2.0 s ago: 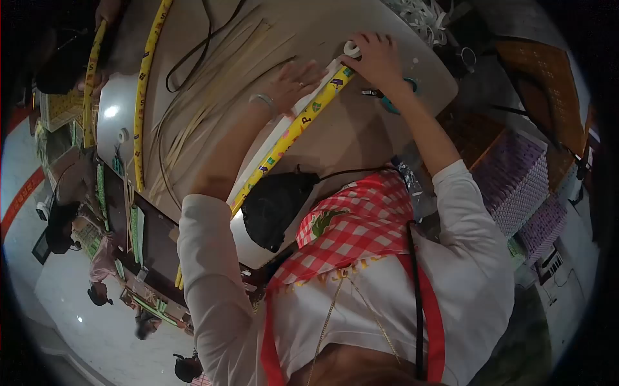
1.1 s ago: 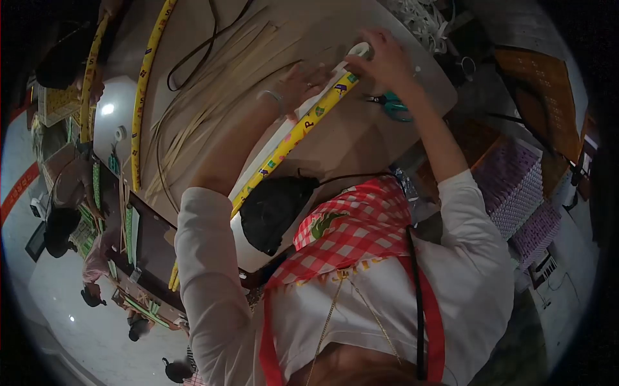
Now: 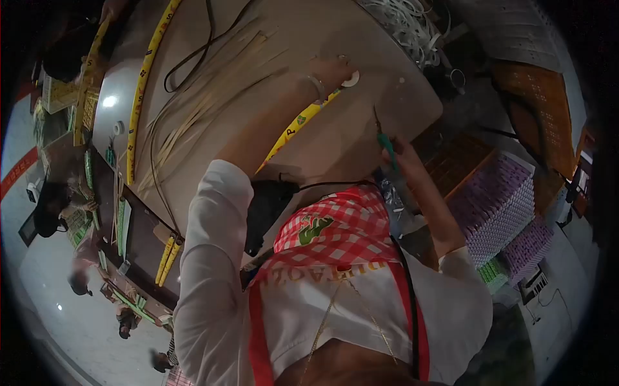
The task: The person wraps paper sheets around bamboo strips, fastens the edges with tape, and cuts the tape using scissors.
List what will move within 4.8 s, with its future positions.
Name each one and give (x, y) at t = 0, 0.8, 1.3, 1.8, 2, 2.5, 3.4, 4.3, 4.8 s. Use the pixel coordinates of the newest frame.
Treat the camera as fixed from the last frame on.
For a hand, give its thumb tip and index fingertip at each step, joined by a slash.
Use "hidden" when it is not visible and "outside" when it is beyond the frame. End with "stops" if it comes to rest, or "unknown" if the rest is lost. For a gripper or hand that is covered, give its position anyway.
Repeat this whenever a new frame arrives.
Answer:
yellow patterned paper-wrapped tube: (265, 162) (265, 162) (265, 162) (265, 162) (265, 162) (265, 162) (265, 162) (265, 162) (240, 179)
white tape roll: (350, 78) (348, 66) (339, 60) (342, 61) (342, 60) (342, 60) (343, 60) (329, 53) (329, 53)
teal-handled scissors: (382, 138) (374, 121) (362, 95) (360, 86) (357, 84) (359, 88) (359, 90) (369, 88) (376, 88)
left hand: (339, 82)/(349, 72) (335, 77)/(340, 72) (329, 72)/(330, 62) (334, 71)/(335, 62) (333, 70)/(333, 61) (333, 71)/(334, 61) (334, 72)/(336, 62) (276, 77)/(273, 70) (260, 139)/(251, 139)
right hand: (386, 148)/(382, 138) (382, 137)/(391, 118) (371, 104)/(378, 86) (367, 95)/(370, 77) (365, 94)/(369, 78) (363, 95)/(368, 76) (361, 99)/(370, 83) (376, 102)/(383, 94) (311, 86)/(314, 83)

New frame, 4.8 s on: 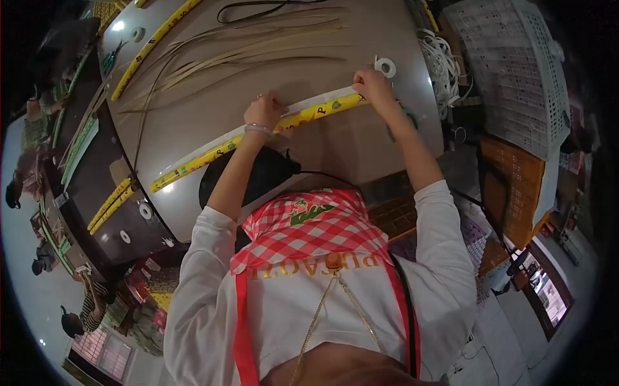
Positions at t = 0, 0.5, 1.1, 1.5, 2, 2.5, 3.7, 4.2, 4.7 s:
yellow patterned paper-wrapped tube: (253, 136) (244, 138) (243, 139) (246, 138) (247, 134) (268, 120) (240, 135) (208, 162) (211, 158)
left hand: (286, 108)/(276, 104) (285, 109)/(277, 104) (282, 110)/(276, 107) (280, 108)/(275, 105) (180, 162)/(177, 162) (153, 189)/(150, 187) (153, 181)/(161, 184) (153, 188)/(157, 188) (153, 186)/(155, 183)
right hand: (355, 86)/(358, 84) (346, 89)/(352, 86) (334, 91)/(341, 87) (347, 84)/(350, 80) (387, 140)/(389, 136) (217, 160)/(221, 154) (173, 189)/(164, 182) (170, 196)/(161, 190) (172, 190)/(162, 186)

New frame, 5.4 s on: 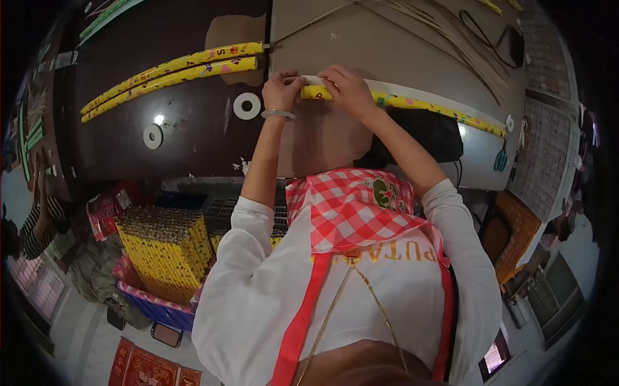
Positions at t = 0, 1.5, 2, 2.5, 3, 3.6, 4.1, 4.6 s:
yellow patterned paper-wrapped tube: (408, 102) (396, 101) (404, 101) (416, 103) (423, 106) (414, 102) (427, 106) (418, 104)
teal-handled scissors: (501, 155) (501, 155) (501, 155) (501, 155) (501, 155) (501, 155) (500, 153) (491, 167)
left hand: (301, 79)/(294, 76) (299, 81)/(291, 76) (298, 79)/(289, 76) (296, 80)/(290, 77) (311, 87)/(316, 78) (354, 126)/(355, 122) (381, 85)/(384, 81) (384, 90)/(386, 83)
right hand: (325, 83)/(324, 77) (306, 78)/(311, 74) (414, 91)/(416, 90) (516, 150)/(518, 154) (437, 106)/(434, 100) (479, 125)/(481, 122) (499, 163)/(502, 164) (493, 169)/(490, 165)

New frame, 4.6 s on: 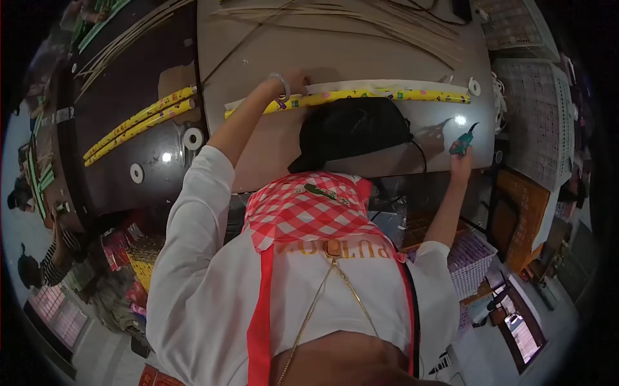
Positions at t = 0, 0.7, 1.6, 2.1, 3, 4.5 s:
yellow patterned paper-wrapped tube: (343, 95) (330, 100) (334, 98) (334, 97) (341, 95) (342, 91)
teal-handled scissors: (464, 141) (335, 132) (320, 115) (317, 111) (317, 107) (301, 68)
left hand: (306, 93)/(310, 86) (301, 88)/(303, 84) (304, 90)/(306, 90) (303, 88)/(304, 89) (300, 88)/(307, 86) (299, 89)/(300, 79)
right hand: (466, 142)/(462, 139) (332, 146)/(346, 128) (319, 127)/(334, 113) (316, 123)/(331, 112) (311, 116)/(328, 113) (311, 77)/(310, 61)

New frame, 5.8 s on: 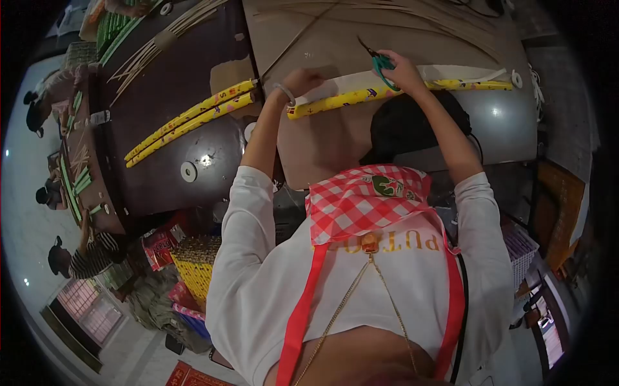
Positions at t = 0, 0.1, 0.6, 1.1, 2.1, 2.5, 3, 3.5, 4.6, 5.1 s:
teal-handled scissors: (378, 61) (387, 55) (360, 112) (358, 108) (356, 106) (354, 106) (353, 104) (355, 104) (458, 95) (502, 124)
left hand: (321, 83)/(322, 80) (322, 82)/(322, 79) (325, 77)/(329, 74) (335, 80)/(334, 76) (335, 79)/(335, 78) (335, 78)/(334, 76) (336, 79)/(335, 78) (338, 79)/(336, 78) (328, 76)/(325, 71) (330, 79)/(328, 75)
right hand: (376, 68)/(379, 53) (379, 64)/(384, 50) (364, 125)/(370, 109) (359, 120)/(368, 106) (363, 114)/(370, 106) (356, 115)/(367, 108) (353, 113)/(365, 105) (350, 109)/(362, 107) (449, 102)/(461, 92) (495, 124)/(504, 125)

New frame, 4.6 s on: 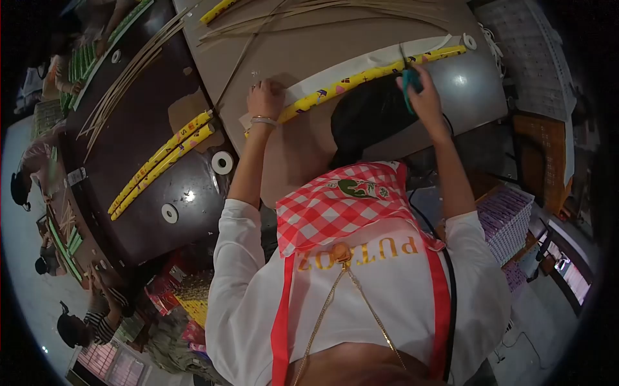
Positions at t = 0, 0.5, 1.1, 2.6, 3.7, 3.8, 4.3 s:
yellow patterned paper-wrapped tube: (356, 79) (347, 83) (345, 83) (363, 82) (352, 84) (350, 84) (324, 103)
teal-handled scissors: (408, 73) (464, 89) stops
long thin bamboo strip: (261, 25) (261, 25) (261, 25) (261, 25) (255, 33) (250, 29) outside
left hand: (277, 89)/(274, 85) (280, 92)/(277, 88) (249, 125)/(240, 117) (271, 132)/(266, 122) (273, 134)/(258, 119) (270, 131)/(254, 115) (232, 33)/(218, 4)
right hand: (401, 83)/(412, 69) (457, 92)/(466, 90) (422, 67)/(417, 55) (423, 68)/(421, 57) (251, 38)/(244, 37) (247, 35)/(243, 34) outside

